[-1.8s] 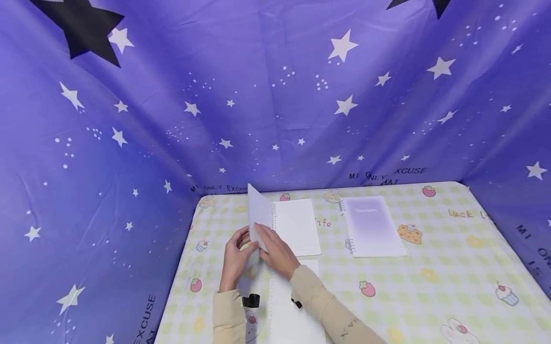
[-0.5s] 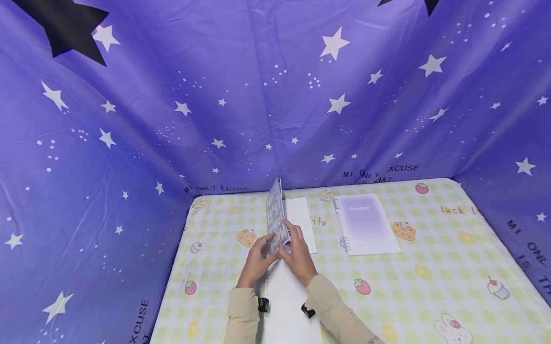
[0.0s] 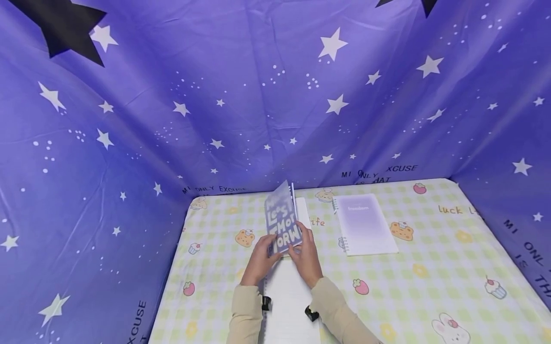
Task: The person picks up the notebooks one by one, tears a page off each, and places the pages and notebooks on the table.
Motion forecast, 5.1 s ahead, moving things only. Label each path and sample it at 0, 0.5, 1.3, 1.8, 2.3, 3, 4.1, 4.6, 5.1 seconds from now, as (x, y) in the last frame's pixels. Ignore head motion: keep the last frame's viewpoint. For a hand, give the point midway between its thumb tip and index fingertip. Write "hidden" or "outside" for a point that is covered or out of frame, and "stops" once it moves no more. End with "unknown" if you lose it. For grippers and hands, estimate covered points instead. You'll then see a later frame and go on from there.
left hand: (286, 245) (287, 248) (287, 251) (286, 250) (278, 250) (303, 247) (364, 249) stops
right hand: (300, 234) (308, 237) (314, 244) (312, 244) (303, 245) (332, 231) (394, 241) stops

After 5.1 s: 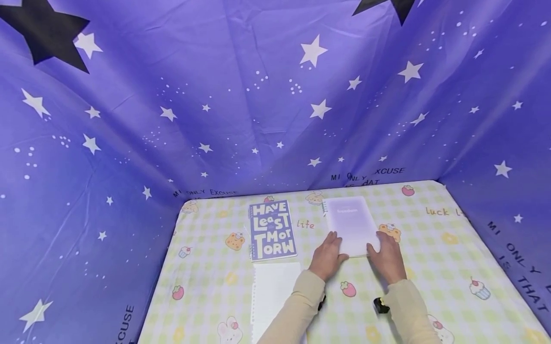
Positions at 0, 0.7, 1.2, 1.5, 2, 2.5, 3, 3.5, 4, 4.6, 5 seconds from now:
pale lavender gradient spiral notebook: (351, 226) (352, 227) (352, 226) (352, 225) (353, 225) (352, 221) (348, 220) (346, 224) (344, 226) (336, 226) (331, 227)
left hand: (352, 248) (352, 246) (351, 246) (351, 245) (351, 246) (351, 246) (352, 243) (349, 238) (338, 227) (321, 221) (308, 227)
right hand: (382, 240) (383, 242) (385, 240) (386, 238) (386, 235) (381, 232) (367, 230) (353, 231) (343, 236) (329, 244) (324, 247)

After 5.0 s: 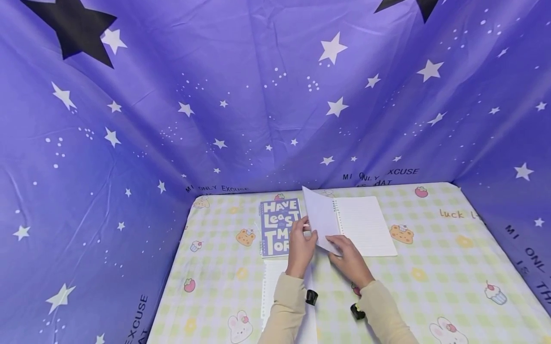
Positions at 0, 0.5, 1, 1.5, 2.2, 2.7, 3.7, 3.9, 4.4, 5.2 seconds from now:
white notebook page: (368, 226) (368, 226) (368, 226) (368, 226) (368, 226) (368, 226) (368, 226) (368, 226) (354, 227) (356, 228)
left hand: (320, 225) (312, 235) (309, 244) (320, 241) (357, 252) stops
right hand: (335, 246) (331, 252) (331, 256) (339, 241) (363, 216) (363, 211) (360, 210) (360, 208) (362, 208) (373, 207)

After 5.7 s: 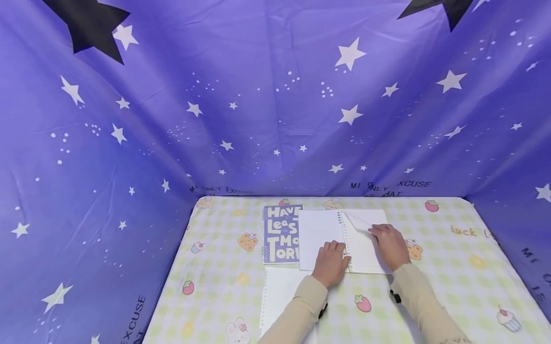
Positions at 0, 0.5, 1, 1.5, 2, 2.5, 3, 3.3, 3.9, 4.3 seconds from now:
white notebook page: (364, 240) (361, 241) (361, 241) (362, 241) (363, 246) (364, 254) (368, 269) (371, 276) (371, 281) (371, 282)
left hand: (355, 252) (352, 242) stops
right hand: (380, 232) (371, 242) (367, 248) (369, 253) (374, 263) (386, 274) (395, 296) (402, 306) (400, 314) (399, 316)

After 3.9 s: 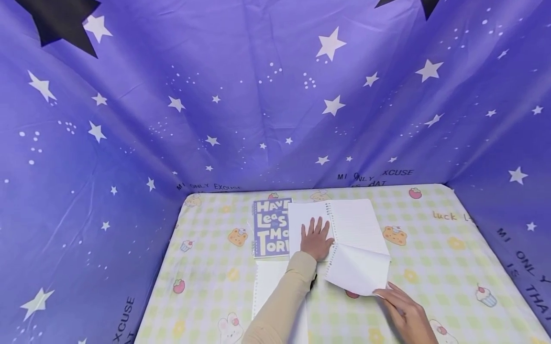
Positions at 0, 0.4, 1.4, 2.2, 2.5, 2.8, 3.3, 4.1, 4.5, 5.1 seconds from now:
white notebook page: (358, 269) (359, 269) (366, 285) (366, 291) (369, 291) (380, 310) (390, 295) (370, 277) (364, 293) (362, 304)
right hand: (386, 298) (386, 300) (400, 311) (394, 315) (401, 317) (412, 317) (416, 284) (407, 254) (393, 261) (381, 268)

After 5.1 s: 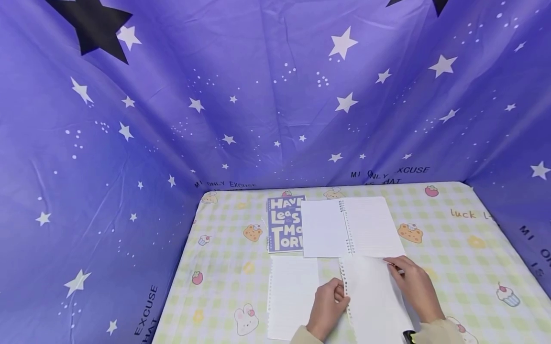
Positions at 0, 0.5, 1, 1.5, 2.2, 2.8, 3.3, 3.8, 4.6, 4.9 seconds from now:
white notebook page: (375, 298) (371, 300) (370, 299) (364, 300) stops
left hand: (356, 295) (353, 291) (352, 290) (344, 282) (320, 248) (314, 246) (311, 245) (311, 245) (313, 242) (316, 240)
right hand: (395, 264) (390, 268) (391, 268) (390, 260) (367, 252) (357, 250) (357, 250) (358, 250) (352, 250) (345, 249)

